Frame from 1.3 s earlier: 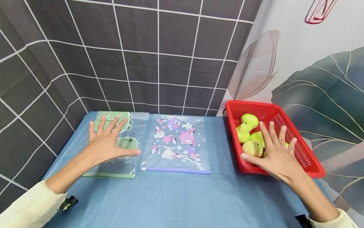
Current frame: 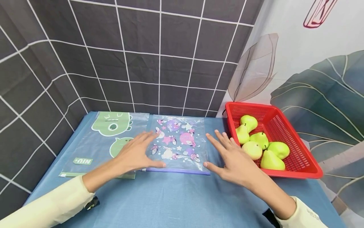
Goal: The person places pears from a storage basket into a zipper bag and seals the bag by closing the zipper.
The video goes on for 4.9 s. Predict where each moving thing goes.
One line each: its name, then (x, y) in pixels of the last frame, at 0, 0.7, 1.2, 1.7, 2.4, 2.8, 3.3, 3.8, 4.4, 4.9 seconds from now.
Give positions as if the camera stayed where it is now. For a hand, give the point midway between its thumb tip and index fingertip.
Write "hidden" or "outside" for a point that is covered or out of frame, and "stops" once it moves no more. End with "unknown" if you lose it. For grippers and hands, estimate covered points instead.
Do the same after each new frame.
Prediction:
clear zipper bag with purple cartoon print: (177, 144) (177, 144) (176, 144) (176, 144) (176, 144) (176, 143) (176, 138) (175, 141) (177, 148) (180, 153)
left hand: (164, 149) (173, 164) (175, 172) (175, 172) (174, 171) (176, 170) (186, 160) (189, 153) (194, 153) (192, 141)
right hand: (208, 151) (197, 168) (193, 176) (195, 176) (195, 172) (197, 171) (198, 158) (200, 149) (204, 151) (207, 140)

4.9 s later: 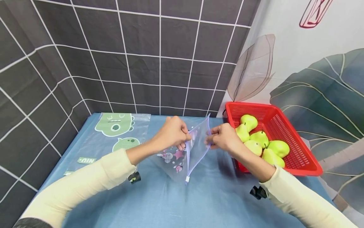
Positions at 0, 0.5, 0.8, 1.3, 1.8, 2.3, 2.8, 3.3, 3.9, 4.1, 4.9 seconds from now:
clear zipper bag with purple cartoon print: (181, 152) (177, 144) (177, 142) (179, 144) (176, 145) stops
green pear: (242, 133) (242, 133) (242, 133) (242, 133) (242, 133) (242, 133) (242, 133) (243, 134) (243, 134) (243, 132) (239, 115)
left hand: (192, 140) (180, 124) (177, 124) (184, 124) (187, 125) (188, 126) (190, 128) (191, 127) stops
right hand: (207, 139) (217, 130) (219, 131) (213, 130) (228, 125) (250, 123) (248, 129) (244, 127) (245, 127) (247, 125) (247, 107)

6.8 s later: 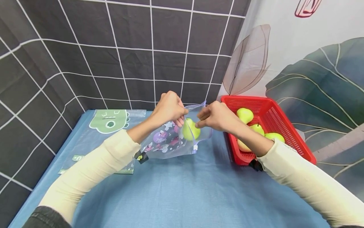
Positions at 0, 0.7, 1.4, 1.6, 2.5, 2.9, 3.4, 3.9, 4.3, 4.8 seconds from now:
green pear: (191, 130) (185, 126) (182, 132) (179, 131) stops
green pear: (257, 130) (257, 130) (257, 130) (257, 130) (255, 132) (255, 132) (256, 124) (250, 109) (232, 107) (214, 113)
left hand: (188, 114) (184, 102) (183, 106) (182, 105) (183, 106) stops
right hand: (199, 122) (235, 109) (263, 119) (265, 124) (259, 129) (258, 128) (261, 118) (257, 103) (240, 101) (222, 108)

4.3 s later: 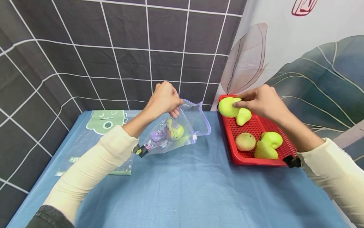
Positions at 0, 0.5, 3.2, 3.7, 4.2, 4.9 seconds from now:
green pear: (229, 107) (211, 113) (184, 134) stops
green pear: (272, 140) (272, 140) hidden hidden (270, 138) (252, 112)
right hand: (238, 101) (219, 107) unknown

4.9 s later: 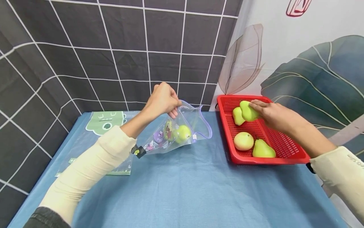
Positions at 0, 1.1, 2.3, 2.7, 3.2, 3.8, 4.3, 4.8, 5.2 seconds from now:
clear zipper bag with purple cartoon print: (175, 130) (175, 130) (174, 128) (176, 124) stops
green pear: (183, 134) (182, 134) (178, 135) (177, 132) (176, 131) (177, 132) stops
green pear: (249, 111) (205, 124) (183, 118) (180, 117) (177, 117) (177, 119) stops
left hand: (181, 105) (184, 105) (184, 102) (179, 94) (176, 89) (177, 92) (177, 92) stops
right hand: (257, 114) (219, 125) (204, 120) (218, 116) (237, 117) (264, 136) (265, 147) (264, 147) (267, 139)

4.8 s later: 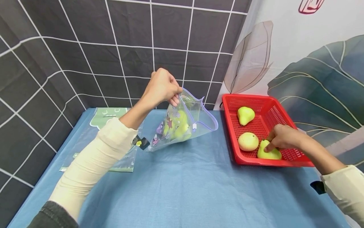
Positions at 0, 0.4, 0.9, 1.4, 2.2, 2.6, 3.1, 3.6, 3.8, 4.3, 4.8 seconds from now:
green pear: (269, 151) (272, 145) (271, 124) (250, 113) (212, 112) (204, 125) (196, 128) (197, 129) (197, 128) (196, 126) (192, 124)
left hand: (183, 92) (184, 92) (185, 92) (185, 93) (186, 94) (186, 93) (186, 93) (190, 93) (192, 92) (200, 91) (189, 89)
right hand: (269, 148) (273, 140) (273, 119) (253, 107) (211, 107) (204, 110) (214, 120) (199, 143) stops

